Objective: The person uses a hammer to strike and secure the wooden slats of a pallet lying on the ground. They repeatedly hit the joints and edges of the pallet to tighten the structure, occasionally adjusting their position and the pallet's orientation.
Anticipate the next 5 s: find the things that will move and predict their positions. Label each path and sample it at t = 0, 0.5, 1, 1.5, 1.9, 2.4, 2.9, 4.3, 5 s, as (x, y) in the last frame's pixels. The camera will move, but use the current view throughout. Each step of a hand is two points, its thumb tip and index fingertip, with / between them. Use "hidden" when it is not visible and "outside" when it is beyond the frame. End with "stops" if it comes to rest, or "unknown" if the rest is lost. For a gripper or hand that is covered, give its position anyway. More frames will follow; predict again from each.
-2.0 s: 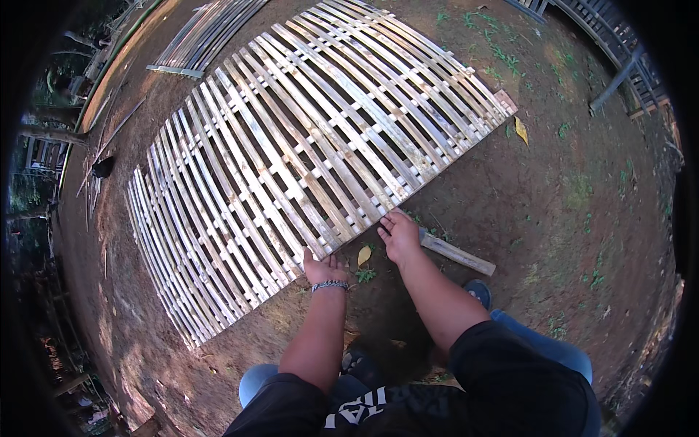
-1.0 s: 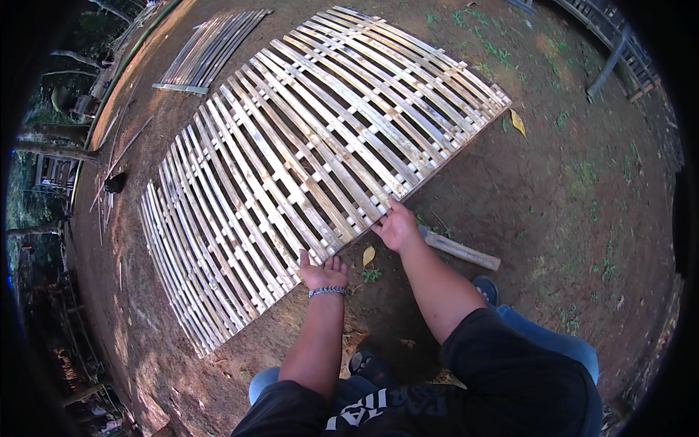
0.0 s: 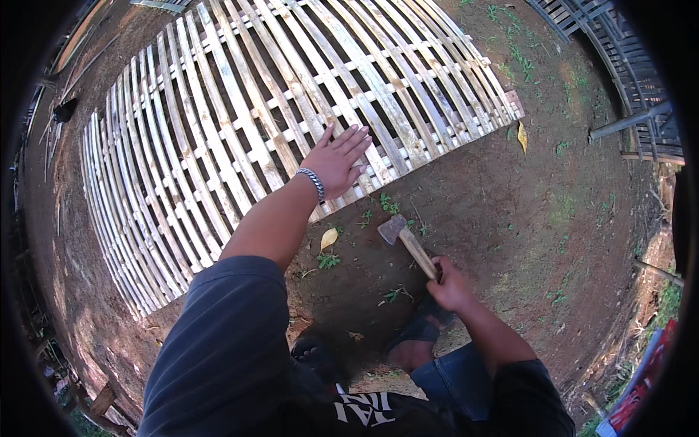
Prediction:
hatchet with wooden handle: (413, 246) (415, 225) (413, 217) (399, 219) (385, 230) (416, 213) (424, 203) (410, 202) (446, 193)
right hand: (430, 284)/(434, 264) (417, 268)/(426, 249) (410, 260)/(422, 237) (412, 263)/(412, 235) (420, 262)/(415, 236) (417, 252)/(422, 234) (430, 246)/(436, 233) (418, 244)/(424, 234) (430, 238)/(441, 228)

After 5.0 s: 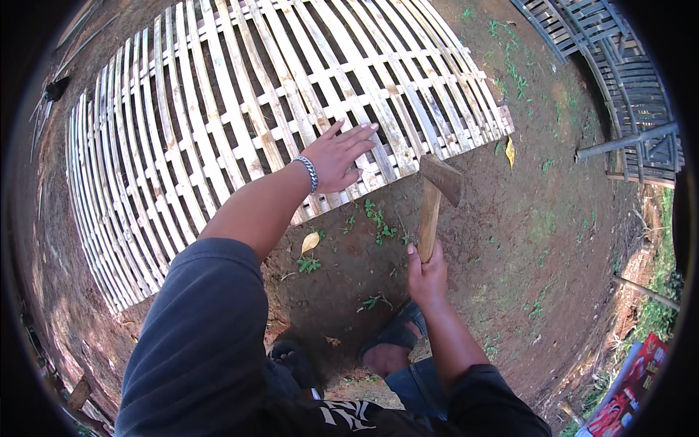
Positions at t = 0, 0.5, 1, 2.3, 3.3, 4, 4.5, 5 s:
hatchet with wooden handle: (431, 202) (413, 211) (381, 233) (416, 199) (402, 193) (406, 199) (458, 198) (434, 194)
right hand: (412, 247)/(424, 237) (410, 253)/(417, 244) (404, 260)/(407, 240) (415, 245)/(422, 235) (410, 235)/(415, 227) (404, 248)/(409, 241) (442, 244)/(451, 230) (427, 237)/(435, 234)

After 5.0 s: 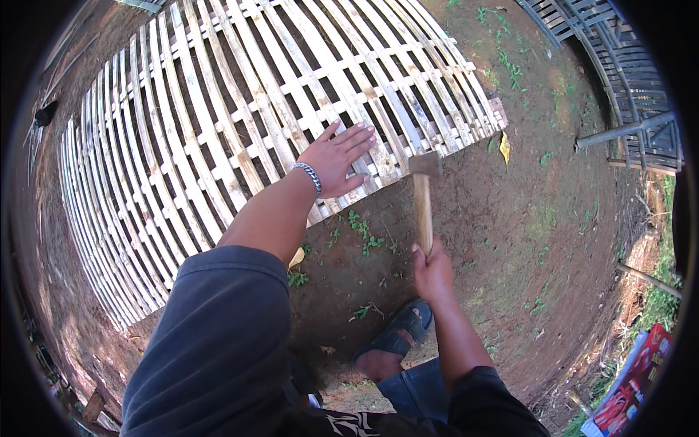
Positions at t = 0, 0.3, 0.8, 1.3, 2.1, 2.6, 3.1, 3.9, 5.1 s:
hatchet with wooden handle: (423, 200) (412, 216) (412, 206) (398, 200) (370, 215) (433, 206) (423, 194) (413, 174) (458, 243)
woven bamboo slat panel: (240, 125) (240, 125) (240, 125) (240, 125) (240, 125) (240, 125) (240, 125) (240, 125) (266, 101)
left hand: (364, 174)/(372, 138) (369, 174)/(377, 138) (368, 175)/(378, 139) (362, 171)/(372, 134) (361, 173)/(371, 136) (364, 175)/(374, 138) (366, 175)/(377, 137) (363, 175)/(374, 137) (340, 208)/(366, 157)
right hand: (417, 245)/(425, 241) (412, 252)/(423, 238) (427, 256)/(431, 236) (416, 251)/(420, 227) (402, 250)/(402, 232) (423, 245)/(429, 231) (416, 237)/(422, 228) (419, 225)/(427, 210) (405, 168)/(390, 169)

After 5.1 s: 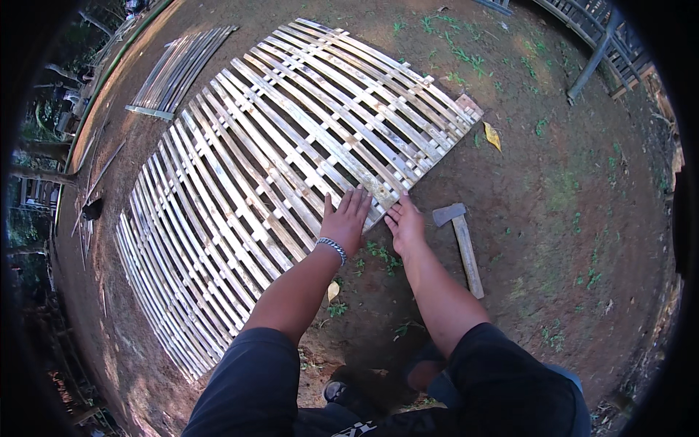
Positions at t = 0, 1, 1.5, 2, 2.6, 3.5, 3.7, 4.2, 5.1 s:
hatchet with wooden handle: (463, 243) (463, 243) (461, 229) (443, 239) (394, 198) (408, 206) (355, 254) (401, 208) (397, 204)
left hand: (360, 242)/(366, 194) (364, 242)/(368, 202) (359, 200)/(358, 175) (363, 200)/(369, 174) (362, 196)/(371, 173) unknown
right hand: (403, 191)/(394, 198) (406, 227)/(408, 224) (465, 269)/(474, 241) (452, 279)/(456, 264) (428, 245)/(437, 234) (448, 244)/(449, 228) (414, 262)/(403, 244) (444, 242)/(441, 230) (435, 243)/(438, 234)

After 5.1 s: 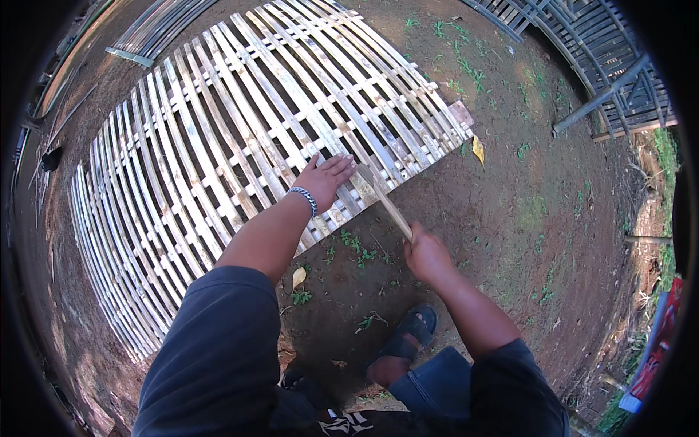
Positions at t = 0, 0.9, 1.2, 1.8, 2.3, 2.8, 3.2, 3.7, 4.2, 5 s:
hatchet with wooden handle: (386, 202) (429, 216) (448, 214) (452, 233) (452, 233) (453, 233) (460, 238) (419, 225) (416, 223) (410, 225)
reddish wooden plank: (461, 115) (461, 115) (461, 115) (454, 143) (449, 150) (470, 128) stops
left hand: (327, 193)/(352, 168) (369, 192)/(374, 165) (372, 217)/(373, 164) (362, 214)/(373, 165) (365, 215)/(369, 165) unknown
right hand: (411, 245)/(414, 237) (420, 254)/(429, 240) (427, 247)/(435, 242) (441, 101)/(454, 99) (439, 116)/(455, 113) (439, 243)/(459, 219) (444, 249)/(453, 248) (421, 259)/(432, 245) (416, 258)/(427, 244) (417, 260)/(422, 240)

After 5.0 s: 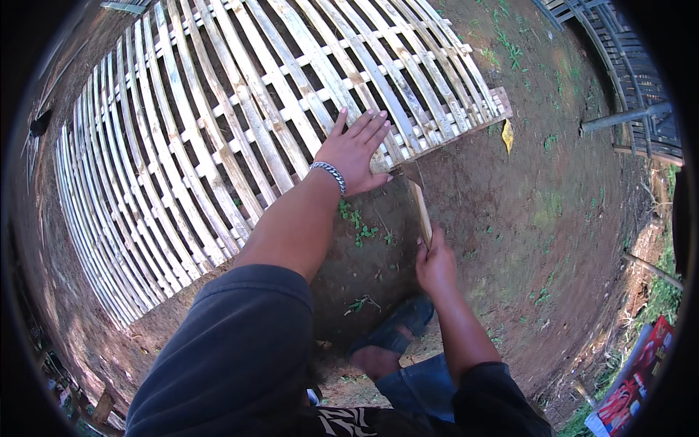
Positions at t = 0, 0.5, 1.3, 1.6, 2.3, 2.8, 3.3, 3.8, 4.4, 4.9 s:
hatchet with wooden handle: (419, 204) (398, 195) (453, 195) (459, 180) (416, 172) (431, 171) (429, 175) (479, 161) (492, 180) (460, 197)
right hand: (421, 244)/(429, 222) (426, 237)/(425, 211) (429, 221)/(436, 206) (430, 217)/(438, 205) (424, 218)/(431, 197) (429, 211)/(435, 197) (426, 221)/(435, 210) (444, 206)/(452, 194) (451, 221)/(463, 204) (432, 223)/(445, 208)

